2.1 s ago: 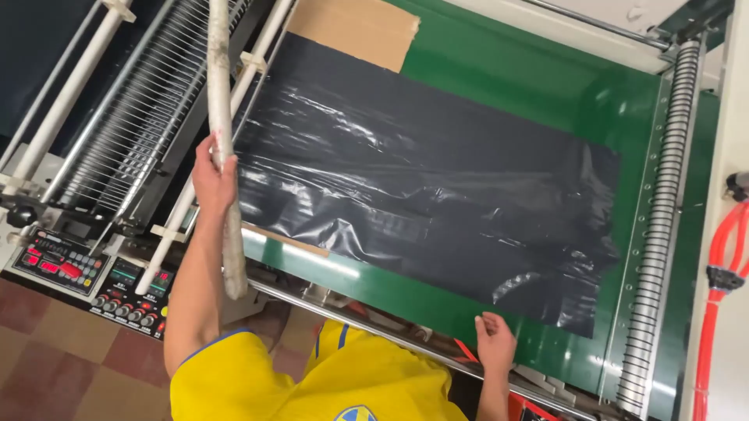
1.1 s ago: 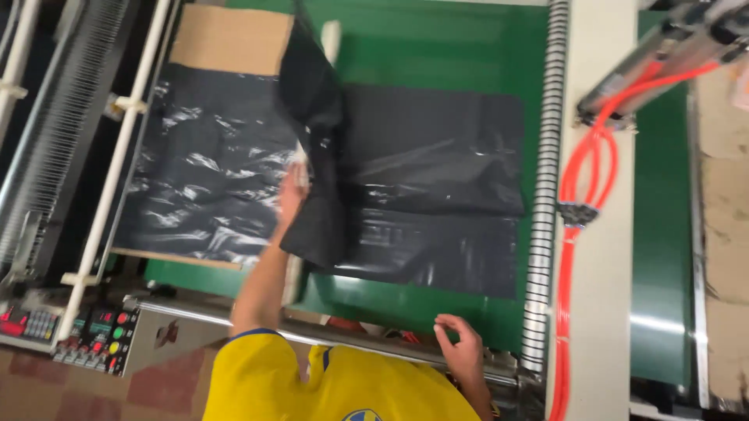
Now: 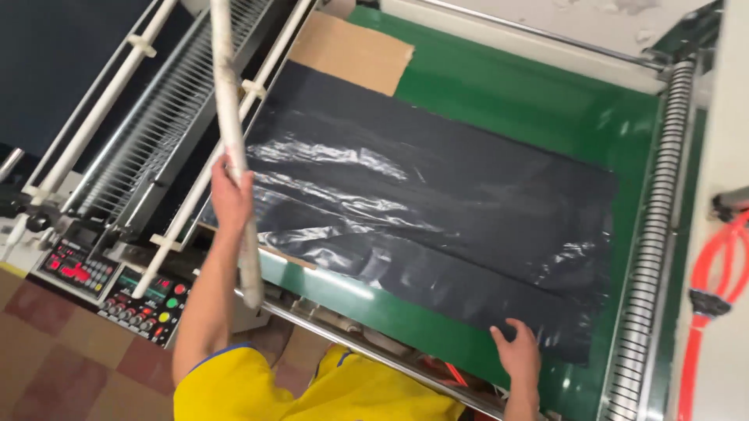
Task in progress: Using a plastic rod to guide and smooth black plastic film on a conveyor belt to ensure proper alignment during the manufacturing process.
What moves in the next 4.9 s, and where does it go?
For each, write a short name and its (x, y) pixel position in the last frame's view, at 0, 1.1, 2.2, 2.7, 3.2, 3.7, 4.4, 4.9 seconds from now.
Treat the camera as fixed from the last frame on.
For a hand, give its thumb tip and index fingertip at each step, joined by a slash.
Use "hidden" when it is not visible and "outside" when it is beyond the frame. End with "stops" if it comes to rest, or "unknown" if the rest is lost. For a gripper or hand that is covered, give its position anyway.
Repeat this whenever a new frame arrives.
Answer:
long white plastic rod: (233, 143) (519, 214) (329, 183) (567, 262) (372, 178) (246, 144) (561, 250) (312, 155)
stack of black plastic film sheets: (421, 210) (402, 199) (407, 208) (393, 208) (422, 220) (413, 216) (386, 210) (419, 218)
left hand: (249, 174)/(225, 157) (519, 228)/(512, 211) (336, 195)/(323, 177) (575, 281)/(561, 261) (375, 201)/(362, 184) (260, 165)/(240, 152) (561, 266)/(553, 248) (322, 187)/(306, 171)
right hand: (494, 327)/(507, 322) (521, 347)/(524, 339) (535, 356)/(539, 353) (515, 412)/(517, 408) (498, 332)/(519, 317) (445, 312)/(455, 303) (537, 383)/(536, 375) (504, 314)/(526, 307)

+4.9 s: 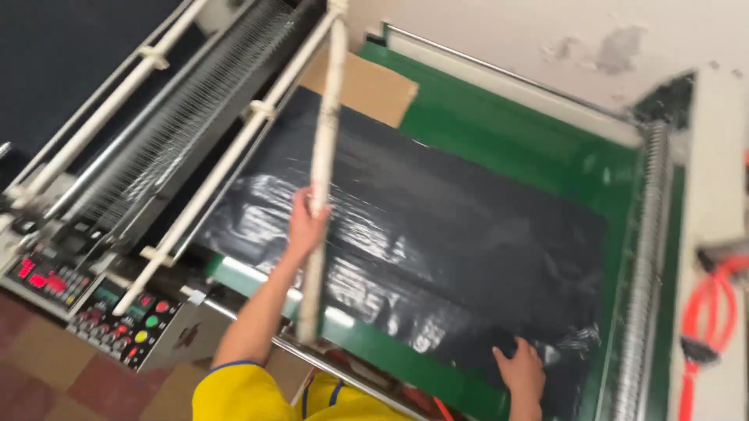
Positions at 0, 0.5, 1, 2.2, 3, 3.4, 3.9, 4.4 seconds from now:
long white plastic rod: (321, 175) (264, 172) (554, 308) (278, 179) (516, 292) (285, 199) (292, 183) (565, 305)
stack of black plastic film sheets: (415, 246) (407, 255) (391, 231) (409, 254) (398, 236) (411, 251) (403, 250) (383, 226)
left hand: (328, 207)/(313, 191) (277, 195)/(259, 175) (561, 317)/(547, 304) (288, 202)/(270, 184) (515, 304)/(508, 287) (290, 223)/(276, 207) (301, 197)/(287, 180) (568, 318)/(557, 303)
right hand: (496, 348)/(517, 341) (448, 346)/(457, 332) outside/(516, 416) (445, 361)/(454, 354) (518, 409)/(529, 399) (494, 368)/(513, 356) (417, 363)/(424, 352) outside

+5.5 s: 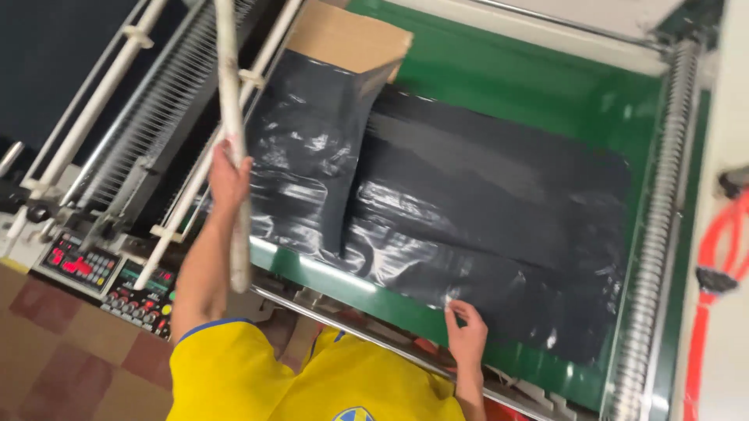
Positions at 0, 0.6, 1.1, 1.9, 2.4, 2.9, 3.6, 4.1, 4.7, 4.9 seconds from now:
long white plastic rod: (235, 138) (599, 243) (368, 158) (415, 166) (559, 250) (266, 174) (478, 200) (435, 219) (323, 180) (284, 148)
stack of black plastic film sheets: (427, 210) (471, 204) (459, 209) (436, 203) (465, 200) (428, 210) (458, 261) stops
left hand: (249, 159)/(226, 142) (602, 267)/(587, 246) (370, 185)/(355, 165) (418, 190)/(409, 173) (563, 255)/(551, 240) (279, 189)/(260, 182) (464, 238)/(457, 214) (437, 234)/(427, 219) (328, 202)/(317, 190) (293, 185)/(276, 167)
right hand: (450, 309)/(450, 304) (556, 378)/(555, 372) (523, 340)/(549, 328) (495, 347)/(501, 339) (557, 371)/(557, 366) (526, 319)/(549, 309) (438, 358)/(442, 341) (470, 362)/(473, 347) (390, 298)/(394, 283) (385, 301)/(389, 285)

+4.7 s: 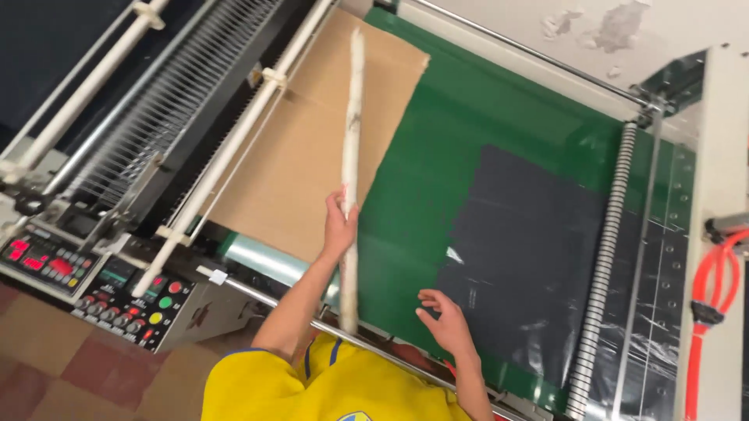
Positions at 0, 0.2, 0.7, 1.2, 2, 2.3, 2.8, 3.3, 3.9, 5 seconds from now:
long white plastic rod: (350, 185) (318, 149) (225, 127) (469, 219) (331, 160) (230, 146) (239, 131) (268, 128) (566, 243) (252, 142)
stack of black plastic film sheets: hidden hidden (287, 125) (389, 188) (417, 215) (427, 221) (427, 221) (427, 221) (423, 212) (424, 219)
left hand: (354, 208)/(343, 194) (322, 188)/(306, 168) (243, 149)/(218, 133) (478, 232)/(467, 217) (334, 189)/(324, 170) (243, 171)/(222, 150) (250, 158)/(231, 138) (275, 160)/(257, 139) (565, 256)/(559, 241) (261, 163)/(242, 145)
right hand: (418, 308)/(418, 293) (413, 310)/(413, 295) (469, 356)/(468, 343) (490, 405)/(491, 390) (496, 340)/(520, 334) (416, 297)/(429, 282) (420, 339)/(434, 328) (443, 352)/(448, 340) (524, 376)/(521, 373) (530, 340)/(547, 331)

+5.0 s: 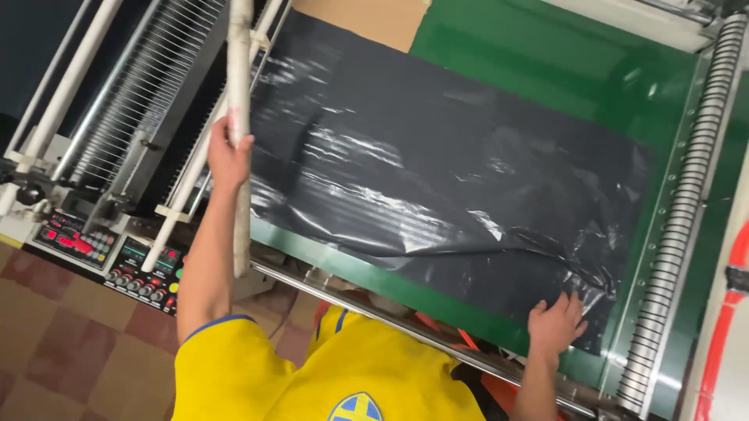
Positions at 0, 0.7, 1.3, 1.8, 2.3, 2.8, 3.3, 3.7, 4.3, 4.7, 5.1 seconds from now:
long white plastic rod: (239, 115) (591, 230) (297, 113) (248, 98) (583, 220) (429, 142) (185, 112) (419, 155) (469, 172) (230, 135) (274, 137)
stack of black plastic film sheets: (433, 181) (405, 172) (430, 185) (437, 191) (398, 180) (419, 184) (435, 203) (418, 191) (403, 180) (424, 195) (418, 188)
left hand: (250, 136)/(231, 119) (591, 247)/(580, 231) (304, 137)/(289, 121) (261, 131)/(235, 110) (577, 232)/(570, 227) (423, 173)/(411, 151) (204, 143)/(179, 126) (425, 175)/(414, 161) (466, 195)/(455, 175) (245, 159)/(223, 142) (283, 153)/(266, 138)
right hand: (545, 303)/(565, 294) (552, 352)/(551, 344) (516, 315)/(532, 310) (461, 288)/(465, 280) (531, 370)/(533, 363) (501, 333)/(521, 313) (463, 287)/(477, 277) (516, 339)/(525, 331) (527, 335)/(544, 323) (504, 299)/(528, 293) (485, 315)/(495, 301)

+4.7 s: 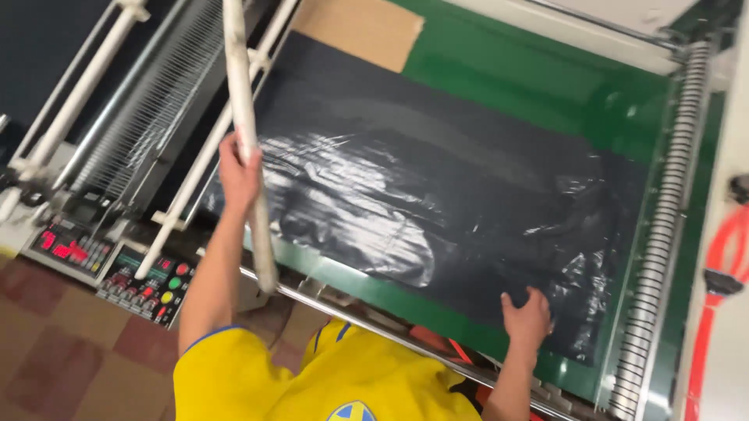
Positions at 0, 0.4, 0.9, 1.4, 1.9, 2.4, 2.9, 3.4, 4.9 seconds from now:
long white plastic rod: (245, 129) (285, 135) (566, 225) (348, 173) (223, 137) (465, 173) (520, 203) (212, 135) (382, 151)
stack of black plastic film sheets: (427, 193) (420, 192) (400, 179) (408, 189) (439, 204) (421, 195) (405, 187) (435, 208) (413, 195)
left hand: (258, 152)/(238, 135) (293, 150)/(277, 136) (569, 238)/(561, 222) (353, 193)/(340, 178) (237, 163)/(216, 149) (443, 179)/(445, 165) (519, 216)/(509, 199) (230, 159)/(207, 144) (384, 177)/(371, 159)
right hand: (506, 294)/(529, 289) (488, 307)/(497, 295) (555, 346)/(561, 332) (514, 327)/(537, 316) (460, 302)/(472, 286) (534, 388)/(544, 368) (542, 340)/(548, 330) (500, 308)/(523, 305) (515, 332)/(536, 317)

